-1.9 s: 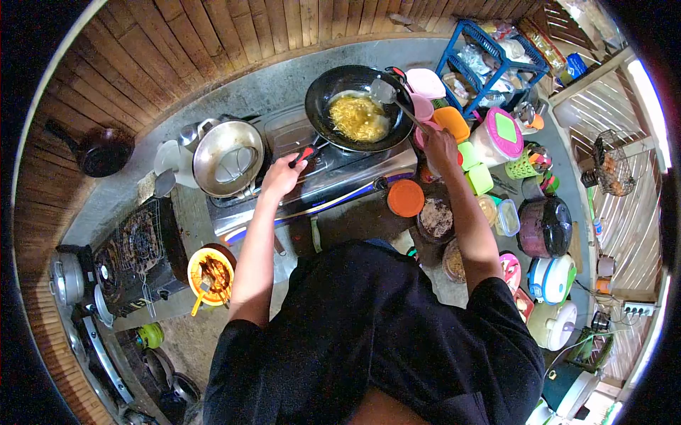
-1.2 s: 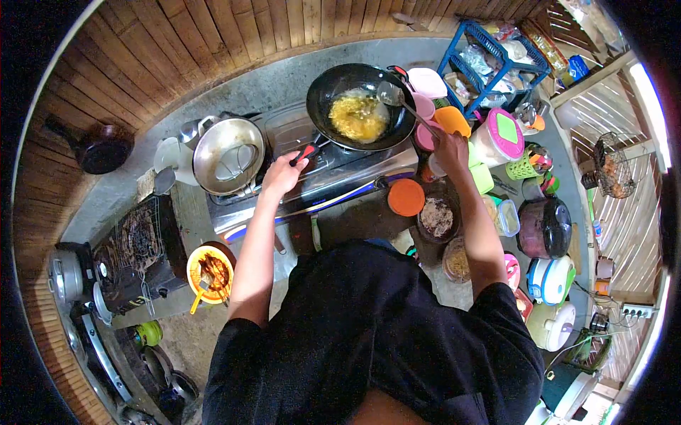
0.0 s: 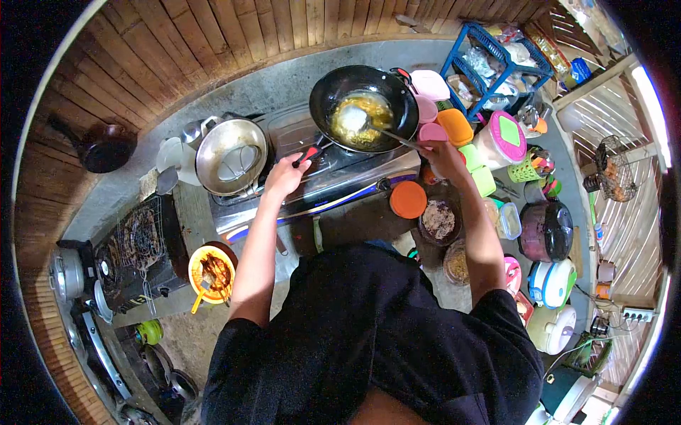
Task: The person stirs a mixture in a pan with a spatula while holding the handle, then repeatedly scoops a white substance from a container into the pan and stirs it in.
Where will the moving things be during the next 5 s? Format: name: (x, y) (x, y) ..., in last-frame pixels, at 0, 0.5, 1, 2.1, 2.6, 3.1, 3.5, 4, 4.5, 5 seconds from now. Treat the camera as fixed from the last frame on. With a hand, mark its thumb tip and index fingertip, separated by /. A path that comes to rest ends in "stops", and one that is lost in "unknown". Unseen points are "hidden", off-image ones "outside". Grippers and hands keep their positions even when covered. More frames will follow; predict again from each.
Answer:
metal spatula: (385, 132) (400, 125) (405, 104) (397, 135) (408, 104) (377, 118) (411, 114) (390, 115) (402, 139) (414, 108)
right hand: (419, 148)/(414, 144) (427, 144)/(426, 139) (432, 134)/(428, 125) (428, 146)/(425, 141) (429, 130)/(427, 125) (412, 139)/(408, 133) (439, 136)/(437, 129) (418, 139)/(415, 132) (431, 144)/(429, 142) (434, 136)/(433, 127)

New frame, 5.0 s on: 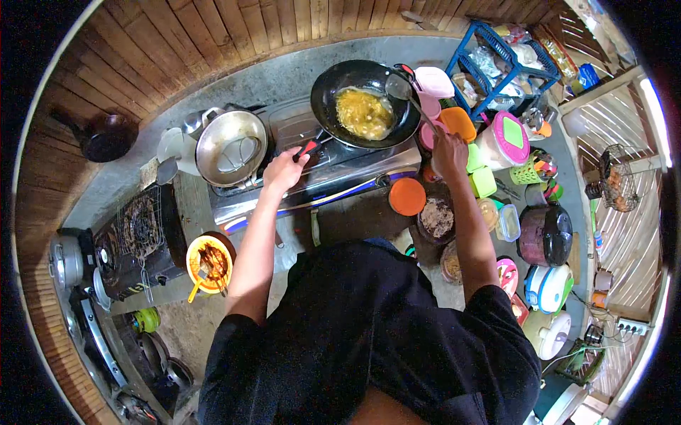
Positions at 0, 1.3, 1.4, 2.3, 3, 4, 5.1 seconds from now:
metal spatula: (416, 105) (413, 121) (422, 127) (417, 94) (408, 95) (415, 107) (393, 121)
left hand: (307, 154)/(299, 147) (323, 157)/(306, 156) stops
right hand: (435, 134)/(434, 125) (452, 140)/(447, 132) (467, 146)/(459, 137) (443, 121)/(440, 111) (438, 113)/(436, 104) (446, 125)/(442, 119) (430, 135)/(423, 126)

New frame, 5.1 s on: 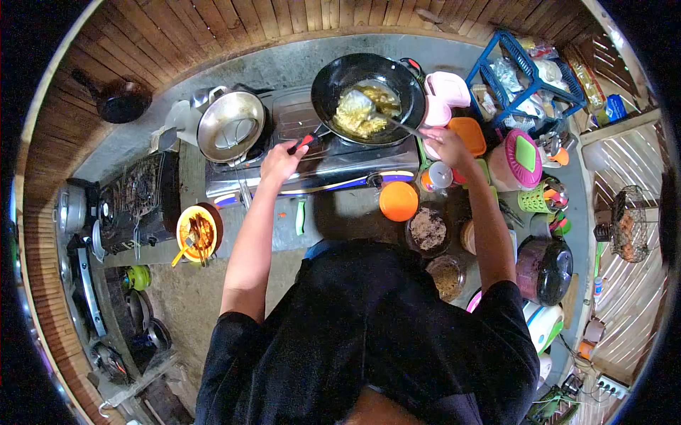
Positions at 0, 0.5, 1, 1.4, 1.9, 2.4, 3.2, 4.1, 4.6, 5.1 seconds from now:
metal spatula: (388, 119) (409, 118) (415, 100) (401, 133) (414, 94) (387, 110) (388, 121) (393, 106) (410, 127) (419, 99)
right hand: (426, 139)/(420, 129) (427, 130)/(423, 119) (445, 127)/(442, 117) (430, 143)/(424, 134) (439, 120)/(435, 108) (424, 132)/(419, 124) (424, 139)/(420, 131) (427, 128)/(423, 119) (439, 138)/(435, 131) (442, 125)/(441, 116)

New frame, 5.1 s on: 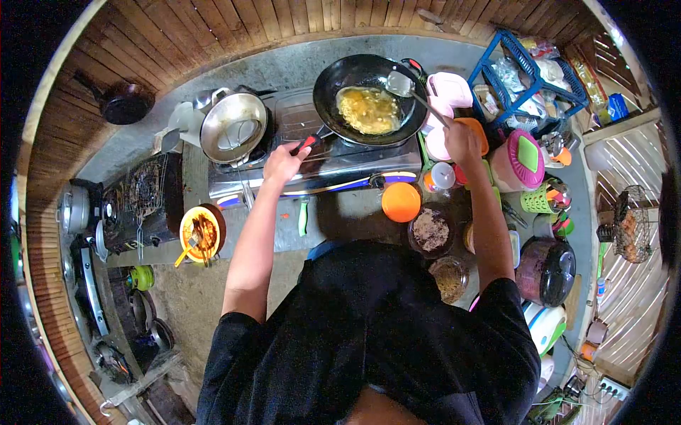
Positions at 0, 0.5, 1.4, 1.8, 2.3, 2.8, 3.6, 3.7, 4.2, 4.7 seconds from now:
metal spatula: (420, 100) (389, 124) (392, 108) (418, 114) (406, 102) (390, 107) (408, 133) (390, 129) (414, 89) (381, 110)
right hand: (444, 126)/(442, 117) (423, 141)/(418, 131) (424, 132)/(421, 123) (448, 133)/(444, 124) (433, 126)/(431, 117) (422, 127)/(420, 117) (451, 154)/(436, 142) (427, 150)/(410, 134) (440, 112)/(439, 101) (411, 127)/(401, 113)

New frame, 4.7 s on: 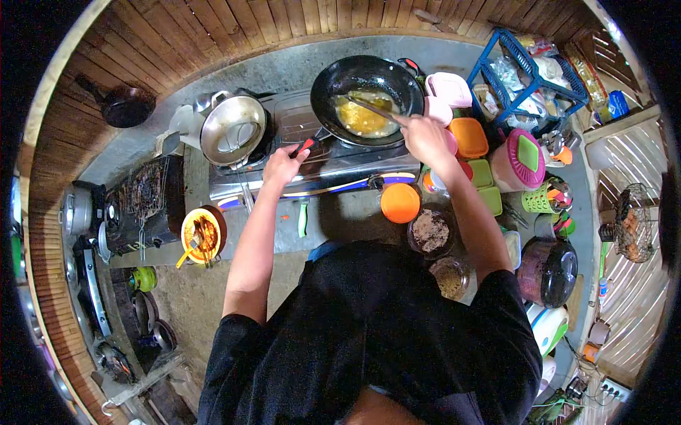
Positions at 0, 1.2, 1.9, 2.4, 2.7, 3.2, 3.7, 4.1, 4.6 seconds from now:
metal spatula: (377, 110) (415, 99) (415, 102) (391, 121) (412, 98) (387, 106) (396, 126) (401, 97) (387, 126)
right hand: (408, 127)/(397, 114) (445, 127)/(446, 119) (441, 125)/(444, 120) (428, 137)/(428, 136) (437, 122)/(436, 117) (420, 124)/(418, 119) (424, 137)/(421, 132) (431, 119)/(429, 111) (422, 136)/(420, 131)

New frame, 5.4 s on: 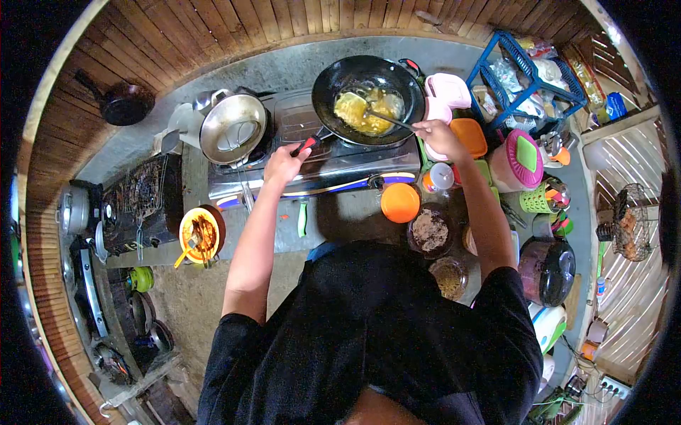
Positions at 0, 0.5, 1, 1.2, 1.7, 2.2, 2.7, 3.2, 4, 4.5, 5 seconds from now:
metal spatula: (383, 117) (419, 102) (393, 109) (416, 94) (394, 127) (410, 114) (408, 95) (389, 126) (382, 114) (420, 111) (398, 105)
right hand: (416, 130)/(413, 122) (445, 123)/(445, 116) (428, 131)/(424, 124) (443, 118)/(441, 111) (432, 139)/(425, 130) (433, 124)/(431, 115) (437, 120)/(433, 108) (424, 138)/(418, 131) (415, 127)/(411, 119) (449, 128)/(447, 123) (432, 125)/(427, 114)

